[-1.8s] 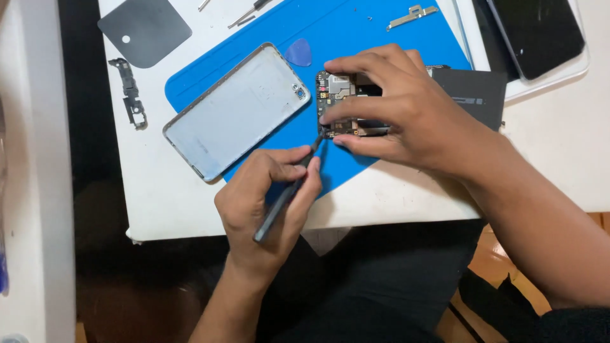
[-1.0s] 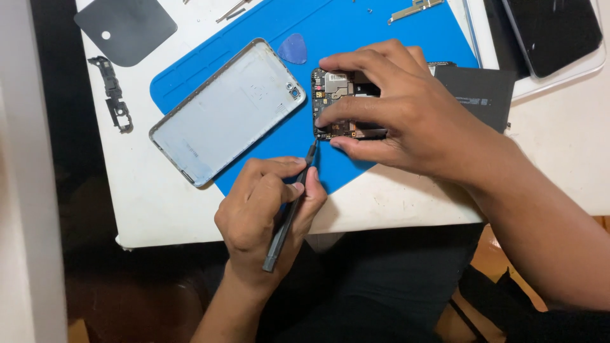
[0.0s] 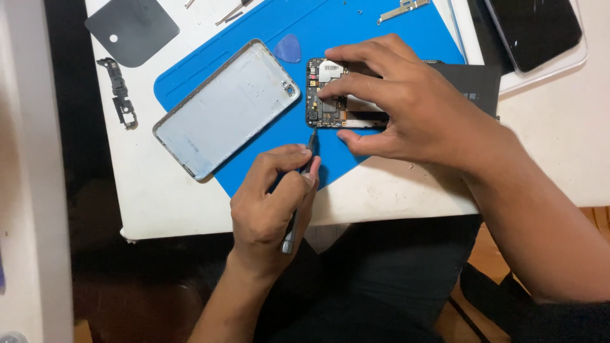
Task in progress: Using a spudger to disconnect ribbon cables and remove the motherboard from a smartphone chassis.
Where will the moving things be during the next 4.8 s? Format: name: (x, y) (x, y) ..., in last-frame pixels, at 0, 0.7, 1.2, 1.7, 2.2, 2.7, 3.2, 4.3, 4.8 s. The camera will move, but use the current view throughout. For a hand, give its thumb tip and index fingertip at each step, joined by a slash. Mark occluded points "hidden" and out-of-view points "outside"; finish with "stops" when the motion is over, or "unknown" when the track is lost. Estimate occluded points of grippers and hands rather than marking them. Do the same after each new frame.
black spudger with metal tip: (301, 191) (285, 190) (294, 185) (295, 179) (295, 179) (294, 180) (288, 174) (276, 148) (279, 147)
opened smartphone chassis with motherboard: (372, 95) (375, 96) (375, 98) (374, 97) (374, 98) (375, 98) (375, 99) (375, 97) (372, 75)
left hand: (320, 169)/(306, 185) (315, 160)/(303, 163) (322, 164)/(307, 162) (322, 164)/(308, 157) (322, 163)/(309, 161) (327, 169)/(319, 158) (322, 166)/(326, 151) (280, 160)/(282, 112) (283, 158)/(290, 118)
right hand: (342, 132)/(325, 96) (352, 125)/(334, 90) (353, 129)/(342, 112) (350, 130)/(344, 120) (352, 130)/(353, 117) (351, 129)/(345, 117) (353, 133)/(346, 118) (356, 129)/(348, 91) (363, 93)/(347, 76)

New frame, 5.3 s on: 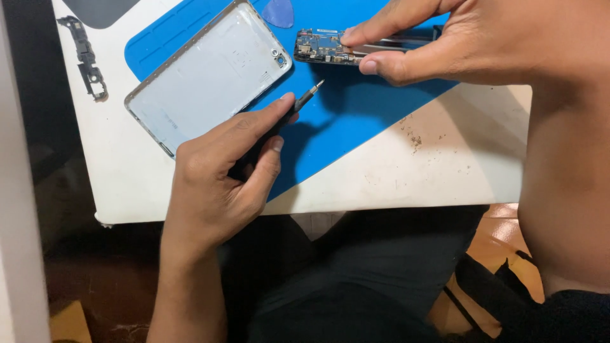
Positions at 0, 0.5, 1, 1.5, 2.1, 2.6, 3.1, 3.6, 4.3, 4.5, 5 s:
black spudger with metal tip: (273, 131) (273, 141) (283, 148) (291, 131) (300, 109) (291, 119) (293, 121) (283, 129) (289, 129) (290, 127) (315, 136)
opened smartphone chassis with motherboard: (376, 48) (375, 69) stops
left hand: (279, 141)/(287, 97) (274, 144)/(292, 105) (299, 141)/(309, 109) (285, 135)/(315, 91) (278, 112)/(321, 95) (291, 121)/(302, 93) (288, 114)/(300, 88) (287, 113)/(300, 85) (293, 116)/(304, 87) (296, 118)/(303, 88) (316, 126)/(316, 119)
right hand: (367, 73)/(354, 42) (365, 107)/(348, 43) (351, 113)/(347, 95) (349, 113)/(343, 96) (351, 111)/(350, 85) (350, 111)/(338, 97) (354, 115)/(336, 100) (348, 113)/(338, 96) (344, 110)/(336, 99) (346, 111)/(335, 102) (352, 110)/(347, 89)

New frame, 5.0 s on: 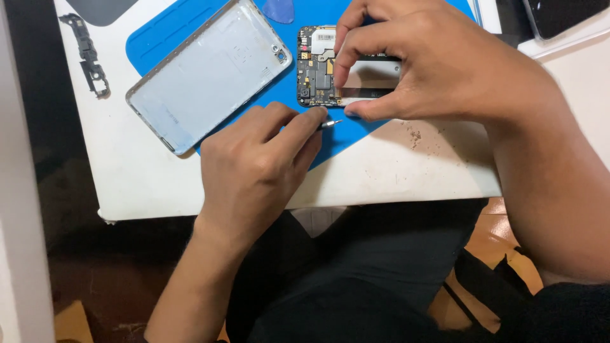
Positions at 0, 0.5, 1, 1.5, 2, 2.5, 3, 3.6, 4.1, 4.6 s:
black spudger with metal tip: (316, 131) (310, 120) (304, 109) (272, 118) stops
left hand: (317, 121)/(317, 113) (314, 105)/(328, 95) (312, 112)/(307, 101) (281, 107)/(280, 102) (283, 108)/(280, 97) (286, 110)/(281, 99) stops
right hand: (353, 105)/(347, 84) (361, 101)/(346, 82) (351, 108)/(346, 85) (349, 107)/(350, 97) (350, 108)/(349, 107) (349, 107)/(344, 103) (351, 108)/(340, 110) (351, 108)/(345, 99) (350, 105)/(337, 97) (349, 106)/(328, 88)

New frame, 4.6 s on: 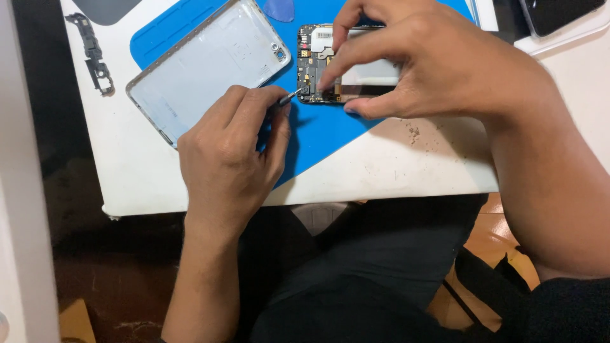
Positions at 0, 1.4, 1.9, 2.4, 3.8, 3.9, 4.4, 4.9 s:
black spudger with metal tip: (269, 114) (269, 112) (267, 113) (267, 112) (269, 111) (268, 112) (261, 114) (207, 82)
left hand: (288, 108)/(282, 94) (286, 103)/(280, 95) (284, 105)/(281, 95) (287, 104)/(281, 95) (288, 106)/(281, 95) (287, 106)/(282, 95) (284, 104)/(279, 82) (218, 102)/(222, 87)
right hand: (348, 102)/(328, 85) (349, 79)/(344, 75) (343, 95)/(334, 94) (350, 96)/(350, 82) (348, 120)/(340, 113) (347, 125)/(339, 117) (347, 88)/(346, 54) (341, 106)/(334, 57)

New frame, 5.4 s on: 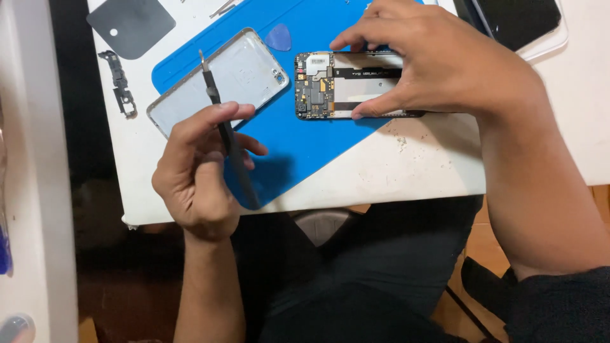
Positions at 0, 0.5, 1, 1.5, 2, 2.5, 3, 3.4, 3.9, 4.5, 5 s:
black spudger with metal tip: (225, 129) (228, 147) (254, 161) (252, 163) (227, 157) (211, 147) (186, 132) (188, 130) (212, 125) (216, 118) (208, 115)
opened smartphone chassis with motherboard: (362, 86) (360, 94) (349, 116) (349, 115) (352, 112) (348, 111) (352, 110) (343, 97) (337, 97) (337, 95) (341, 100)
left hand: (219, 154)/(233, 112) (258, 127)/(265, 115) (277, 135)/(286, 131) (282, 137)/(288, 132) (250, 123)/(263, 118) (246, 113)/(235, 102) (250, 113)/(246, 106) (251, 114)/(249, 107) (267, 120)/(262, 112) (268, 116)/(259, 106) (260, 121)/(227, 114)
right hand: (364, 114)/(339, 42) (347, 136)/(324, 60) (346, 156)/(312, 92) (347, 155)/(312, 95) (352, 153)/(319, 92) (356, 154)/(307, 96) (357, 160)/(321, 95) (343, 138)/(303, 77) (334, 148)/(303, 84) (300, 165)/(308, 74) (328, 166)/(339, 124)

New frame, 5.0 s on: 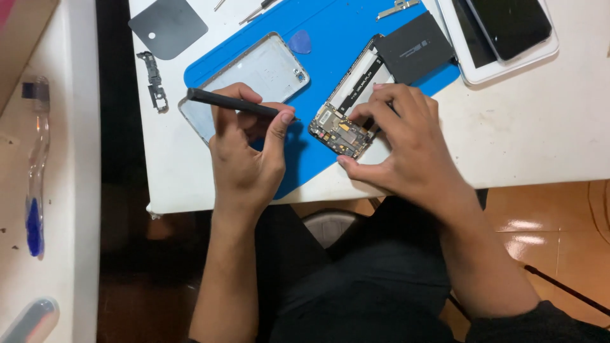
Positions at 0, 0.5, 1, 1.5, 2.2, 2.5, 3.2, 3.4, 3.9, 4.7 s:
black spudger with metal tip: (241, 105) (278, 164) (278, 169) (290, 179) (297, 187) (299, 183) (280, 163) (286, 166) stops
left hand: (286, 112)/(259, 104) (316, 144)/(292, 159) (321, 153)/(304, 163) (325, 152)/(306, 165) (332, 153)/(312, 167) (334, 153)/(313, 167) (323, 138)/(303, 140) (328, 140)/(310, 142) (327, 143)/(312, 143) (328, 144)/(315, 142)
right hand: (343, 160)/(354, 119) (342, 161)/(344, 110) (341, 159)/(341, 113) (343, 156)/(346, 110) (344, 160)/(357, 118) (348, 161)/(360, 119) (356, 158)/(359, 119) (355, 156)/(359, 119) (369, 143)/(358, 116) (355, 159)/(361, 153)

